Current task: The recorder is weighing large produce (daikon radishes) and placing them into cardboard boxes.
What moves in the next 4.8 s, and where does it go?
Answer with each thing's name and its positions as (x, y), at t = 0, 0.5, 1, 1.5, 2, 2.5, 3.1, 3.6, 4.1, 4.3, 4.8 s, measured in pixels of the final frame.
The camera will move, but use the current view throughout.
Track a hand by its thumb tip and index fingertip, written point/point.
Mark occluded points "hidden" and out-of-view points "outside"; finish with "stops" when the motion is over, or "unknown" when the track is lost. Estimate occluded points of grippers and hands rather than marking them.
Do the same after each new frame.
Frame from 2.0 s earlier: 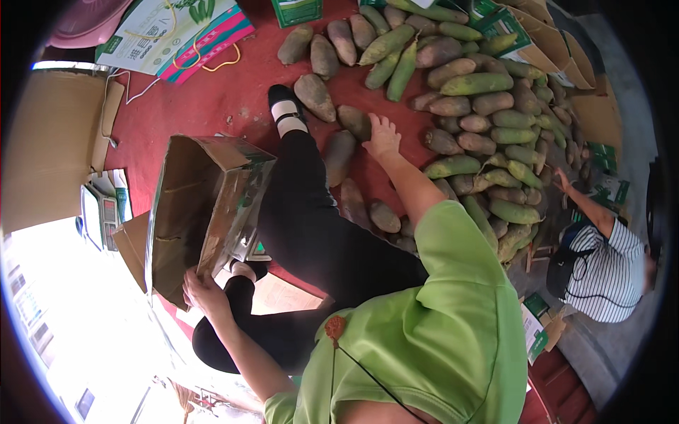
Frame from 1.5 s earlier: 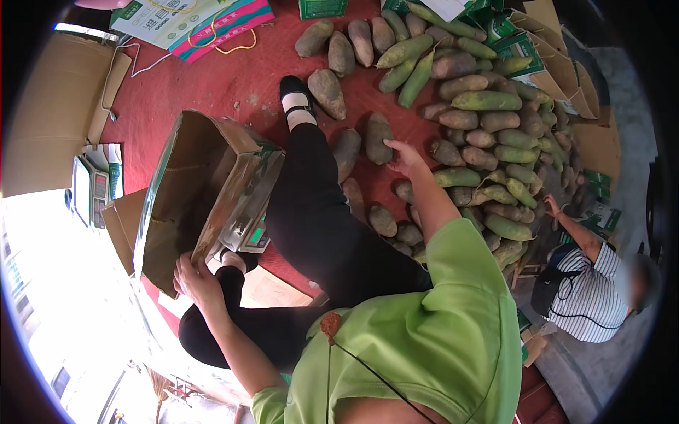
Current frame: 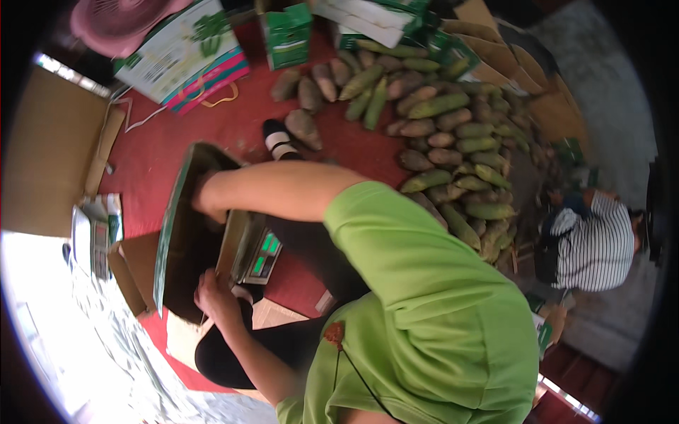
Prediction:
yellow-green radish with thin root: (474, 183) (474, 183) (474, 183) (474, 183) (474, 183) (474, 183) (472, 186) (474, 182) (469, 178) (433, 164) (182, 208)
left hand: (221, 276)/(217, 274) (216, 274)/(209, 270) (212, 272)/(204, 266) (206, 272)/(194, 266) (206, 276)/(194, 271) (206, 277)/(194, 272) (206, 278)/(194, 273) (212, 280)/(203, 274) (220, 274)/(216, 267) stops
right hand: (228, 219)/(216, 209) (273, 151)/(268, 131) (440, 196)/(441, 196) (464, 204)/(465, 199) (440, 186)/(441, 190) (442, 198)/(443, 193) (451, 191)/(456, 193) (469, 190)/(470, 186) (478, 176)/(480, 171) (464, 148)/(465, 143) (194, 162)/(180, 155)

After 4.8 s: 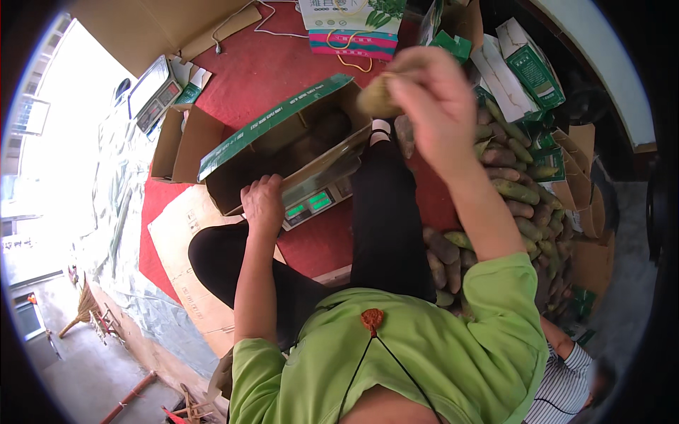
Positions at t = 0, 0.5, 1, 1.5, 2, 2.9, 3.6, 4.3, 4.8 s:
small green radish with thin root: (504, 255) (504, 255) (504, 255) (504, 255) (499, 257) (485, 217) (303, 132) (239, 122) (235, 167)
left hand: (274, 190)/(278, 185) (277, 186)/(276, 188) (271, 182)/(267, 172) (266, 181)/(259, 173) (266, 180)/(257, 176) (277, 189)/(277, 183) (280, 191)/(282, 186) (232, 180)/(204, 148) (234, 183)/(206, 147)
right hand: (398, 81)/(393, 69) (293, 141)/(293, 136) (449, 214)/(448, 210) (473, 262)/(474, 260) (474, 258)/(475, 258) (515, 222)/(511, 222) (330, 80)/(326, 87) (266, 55)/(262, 65) (241, 139)/(246, 139)

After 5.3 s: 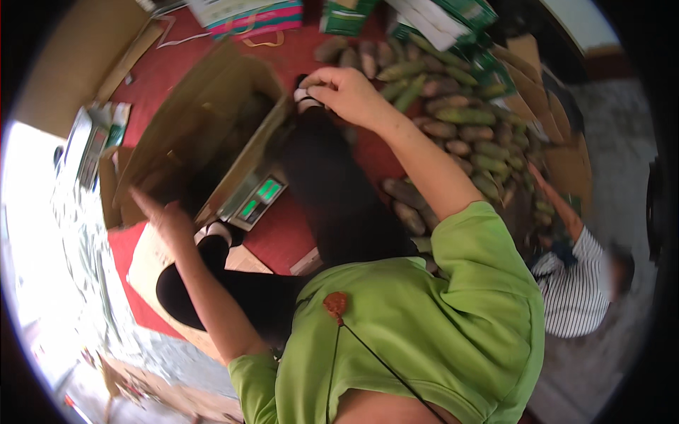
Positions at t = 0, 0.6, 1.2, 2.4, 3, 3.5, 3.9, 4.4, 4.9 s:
long green radish: (452, 232) (452, 232) (452, 232) (445, 147) (219, 119) (219, 145) stops
dirty green radish with long root: (424, 244) (424, 244) (424, 244) (424, 244) (424, 244) (424, 244) (424, 244) (418, 243) (397, 225)
left hand: (170, 205)/(133, 186) (164, 202)/(132, 181) (157, 203)/(129, 184) (180, 198)/(142, 179) (180, 201)/(144, 180) (174, 197)/(143, 178) (174, 192)/(141, 175) (167, 193)/(139, 173) (170, 200)/(141, 179)
right hand: (312, 94)/(306, 91) (424, 243)/(425, 246) (459, 255)/(459, 255) (479, 150)/(478, 128) (200, 85)/(183, 70) (396, 108)/(394, 97) (451, 209)/(452, 205) (425, 249)/(424, 235) (408, 255)/(405, 240)

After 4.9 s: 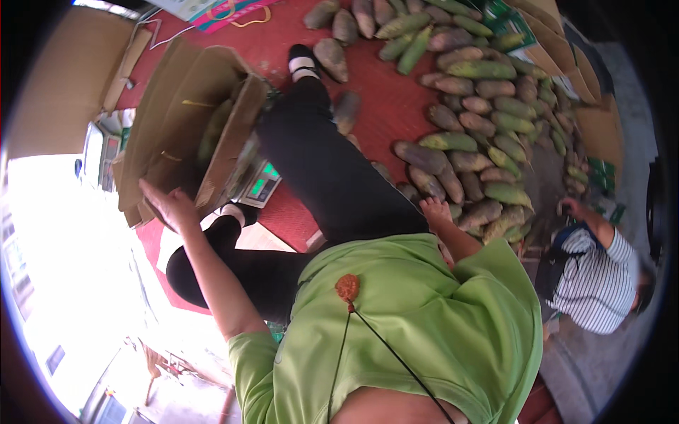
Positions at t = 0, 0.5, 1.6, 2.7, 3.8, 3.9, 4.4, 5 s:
dirty green radish with long root: (411, 194) (446, 215) (163, 141) hidden hidden hidden hidden hidden
plump brown radish: (480, 215) (480, 215) (480, 215) (480, 215) (484, 215) (481, 215) (472, 213) (465, 148)
left hand: (173, 193)/(141, 180) (202, 176)/(151, 167) (179, 192)/(148, 173) (167, 185)/(144, 168) (152, 221)/(129, 202) (153, 222)/(130, 202) (158, 225)/(133, 204) (182, 215)/(139, 201)
right hand: (428, 223)/(424, 208) (451, 201)/(455, 182) (208, 127)/(171, 112) (446, 233)/(448, 230) (475, 208)/(477, 215) (475, 209)/(475, 215) (472, 203)/(467, 211) (460, 158)/(473, 143)

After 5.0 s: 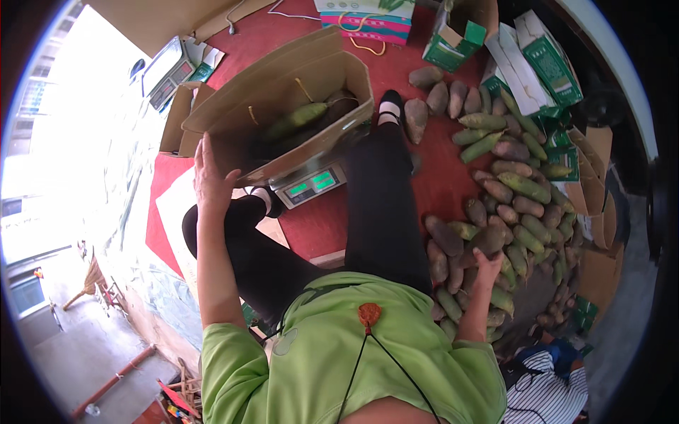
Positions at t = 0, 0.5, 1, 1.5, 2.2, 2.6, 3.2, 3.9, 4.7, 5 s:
plump brown radish: (486, 243) (370, 76) (259, 143) hidden hidden hidden hidden hidden (275, 153) (275, 153)
long purplish-brown radish: (455, 272) (455, 272) (455, 272) (455, 272) (455, 272) (455, 272) (454, 265) (458, 268) (421, 81) (325, 113)
left hand: (234, 172)/(206, 133) (231, 173)/(204, 139) (226, 169)/(203, 136) (223, 168)/(206, 135) (212, 159)/(193, 135) (205, 158)/(189, 133) (207, 159)/(190, 135) (218, 166)/(197, 137) (236, 172)/(208, 137) (234, 170)/(206, 136)
right hand: (477, 250)/(492, 243) (376, 113)/(389, 54) (279, 150)/(262, 118) (420, 126)/(420, 107) (454, 289)/(456, 286) (449, 292)/(449, 293) (459, 276)/(454, 277) (466, 266)/(479, 265) (437, 102)/(450, 65) (380, 94)/(390, 66)

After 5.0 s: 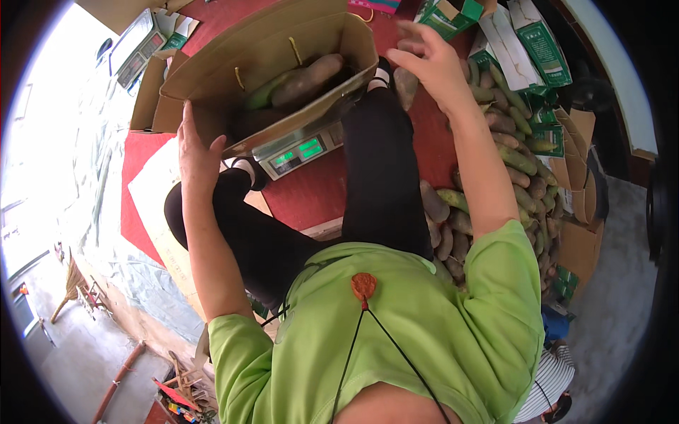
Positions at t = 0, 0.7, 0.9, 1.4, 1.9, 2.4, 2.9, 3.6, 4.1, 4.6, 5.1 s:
open green-printed cardboard box with yellow handles: (274, 79) (274, 81) (272, 82) (276, 74) (273, 77) (267, 82) (277, 72) (275, 78) (275, 72) (172, 109) (157, 263)
left hand: (219, 139)/(187, 102) (213, 133)/(183, 101) (212, 131)/(184, 99) (212, 127)/(185, 98) (214, 128)/(187, 97) (210, 130)/(181, 99) (206, 131)/(182, 100) (211, 127)/(201, 142) (208, 125)/(207, 130) (146, 182)/(148, 183) (160, 311)/(161, 313)
right hand: (393, 54)/(402, 28) (419, 240)/(418, 240) (415, 239)/(416, 240) (411, 239)/(411, 240) (415, 243)/(414, 246) (413, 235)/(412, 234) (430, 182)/(429, 177) (365, 30)/(385, 31) (370, 25)/(377, 20) (241, 7)/outside (167, 209)/(171, 197)

